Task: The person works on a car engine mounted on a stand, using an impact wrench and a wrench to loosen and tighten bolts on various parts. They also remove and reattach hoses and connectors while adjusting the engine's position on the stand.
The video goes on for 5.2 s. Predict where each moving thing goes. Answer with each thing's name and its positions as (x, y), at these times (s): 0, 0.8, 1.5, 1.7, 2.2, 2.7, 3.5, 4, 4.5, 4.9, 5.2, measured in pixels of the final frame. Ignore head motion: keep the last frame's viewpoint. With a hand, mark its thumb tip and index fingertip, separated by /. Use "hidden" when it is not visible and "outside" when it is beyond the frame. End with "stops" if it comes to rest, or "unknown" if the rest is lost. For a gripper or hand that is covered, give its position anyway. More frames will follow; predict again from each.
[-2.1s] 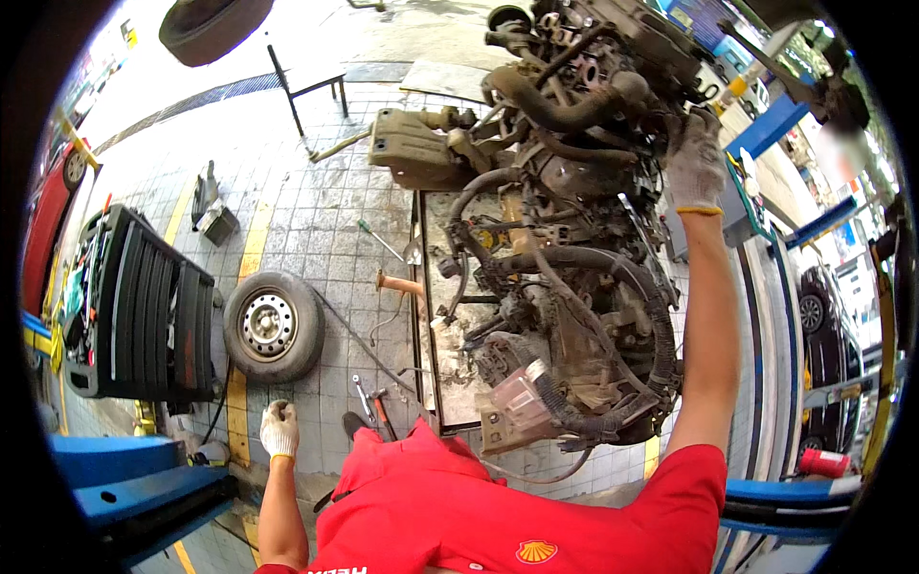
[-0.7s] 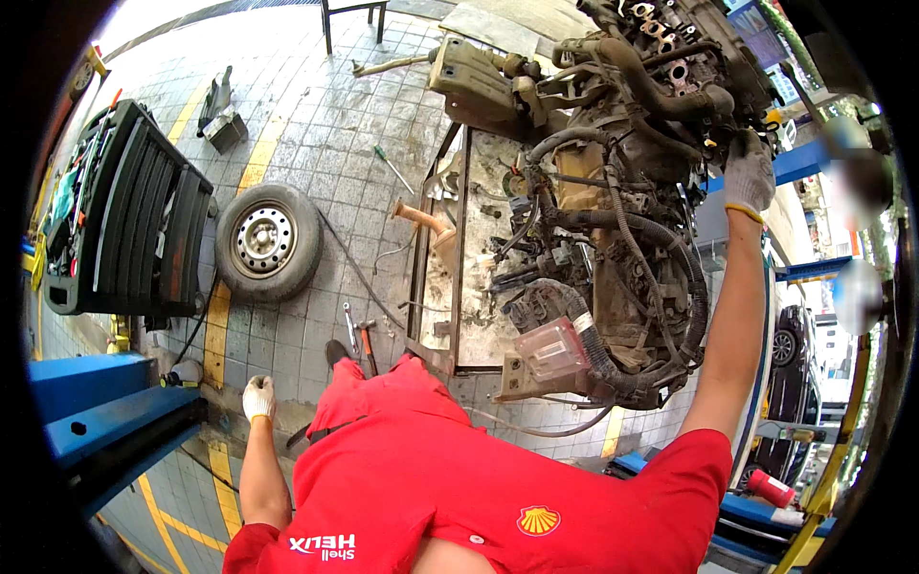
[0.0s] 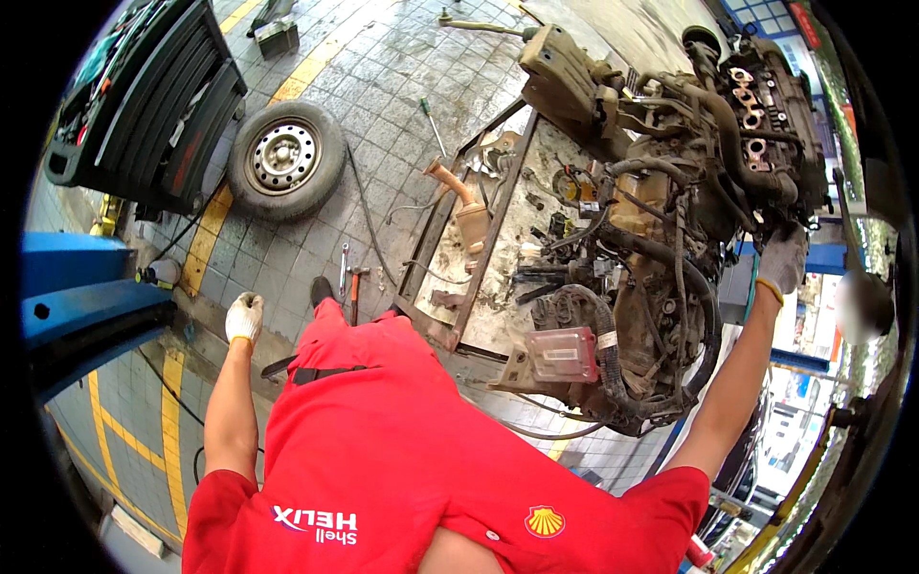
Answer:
small metal bolt: (251, 301) (242, 299) (246, 295) (246, 295) hidden hidden hidden hidden hidden (418, 223) (476, 261)
left hand: (257, 298)/(254, 298) (251, 294)/(248, 294) (254, 290)/(251, 291) (254, 291)/(252, 292) (256, 297)/(253, 297) (254, 301)/(252, 301) (250, 291)/(249, 293) (246, 313)/(246, 315) (255, 290)/(256, 291) (421, 227)/(430, 210) (483, 249)/(483, 230)
right hand: (782, 222)/(792, 226) (777, 234)/(789, 238) (780, 227)/(792, 237) (782, 223)/(790, 235) (784, 215)/(781, 236) (766, 229)/(771, 226) (766, 223)/(776, 230) (766, 224)/(768, 220) (771, 227)/(781, 220) (529, 287)/(551, 260) (482, 287)/(500, 280)

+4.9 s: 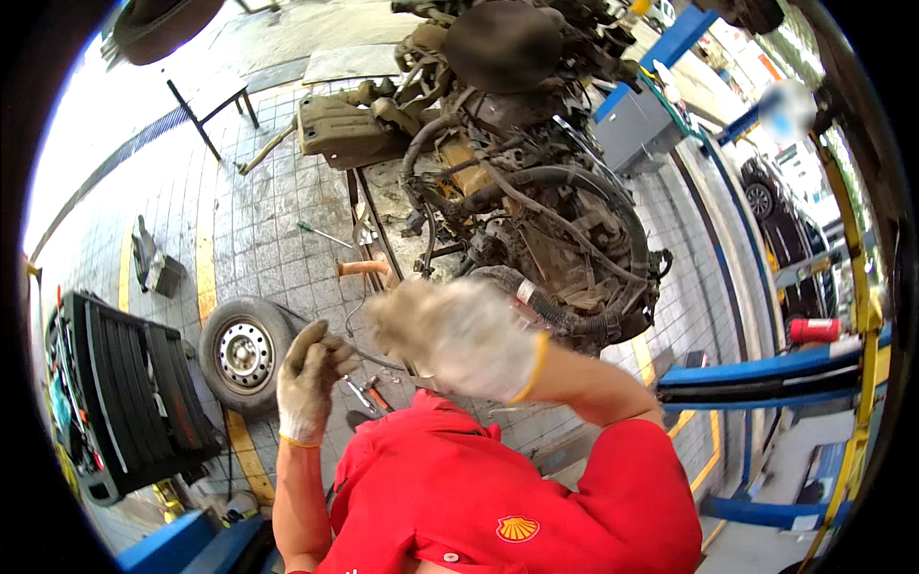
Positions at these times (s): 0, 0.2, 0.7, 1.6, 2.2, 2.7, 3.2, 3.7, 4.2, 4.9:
small metal bolt: (322, 344) (359, 343) (451, 204) (554, 72) (554, 67) (558, 64) (556, 63) (555, 61) (546, 63) (555, 65)
left hand: (322, 347)/(325, 327) (356, 331)/(358, 311) (345, 324)/(359, 298) (305, 361)/(319, 351) (299, 363)/(311, 354) (294, 368)/(306, 358) (296, 369)/(308, 362) (298, 375)/(309, 369) (297, 380)/(307, 374) (293, 394)/(304, 385)
right hand: (391, 335)/(391, 301) (372, 359)/(380, 343) (460, 274)/(465, 242) (556, 66)/(569, 70) (559, 62)/(585, 67) (562, 59)/(586, 75) (560, 61)/(575, 71) (556, 63)/(579, 73) (559, 60)/(578, 71) (559, 58)/(581, 64)

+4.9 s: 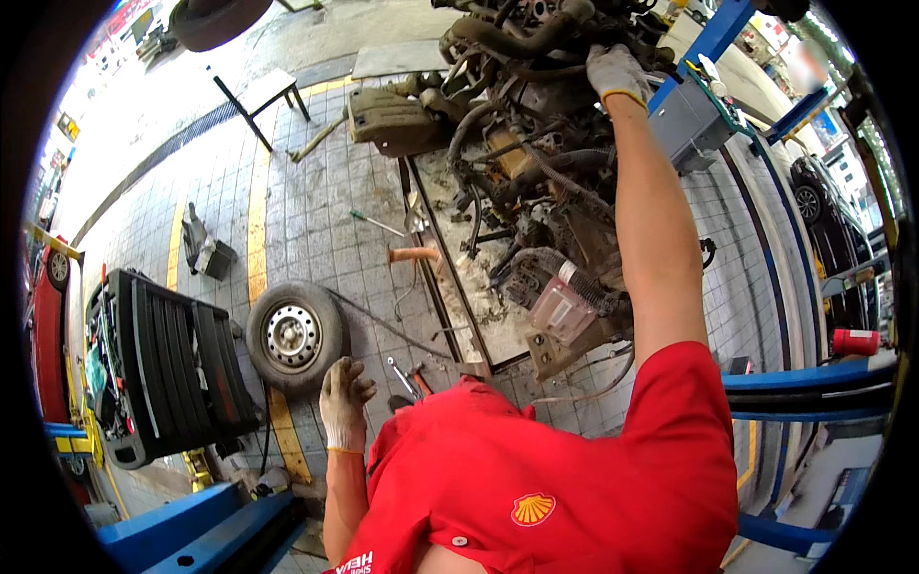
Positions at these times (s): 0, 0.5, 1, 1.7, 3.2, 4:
small metal bolt: (593, 52) (616, 45) hidden hidden hidden hidden
left hand: (334, 366)/(347, 359) (336, 376)/(348, 371) (344, 405)/(350, 405) (350, 439)/(353, 441) (402, 456)/(402, 457) (446, 441)/(444, 443)
right hand: (596, 45)/(618, 51) (617, 38)/(646, 53) (535, 130)/(549, 120) (396, 395)/(399, 388) (612, 418)/(599, 402) (691, 240)/(693, 221)

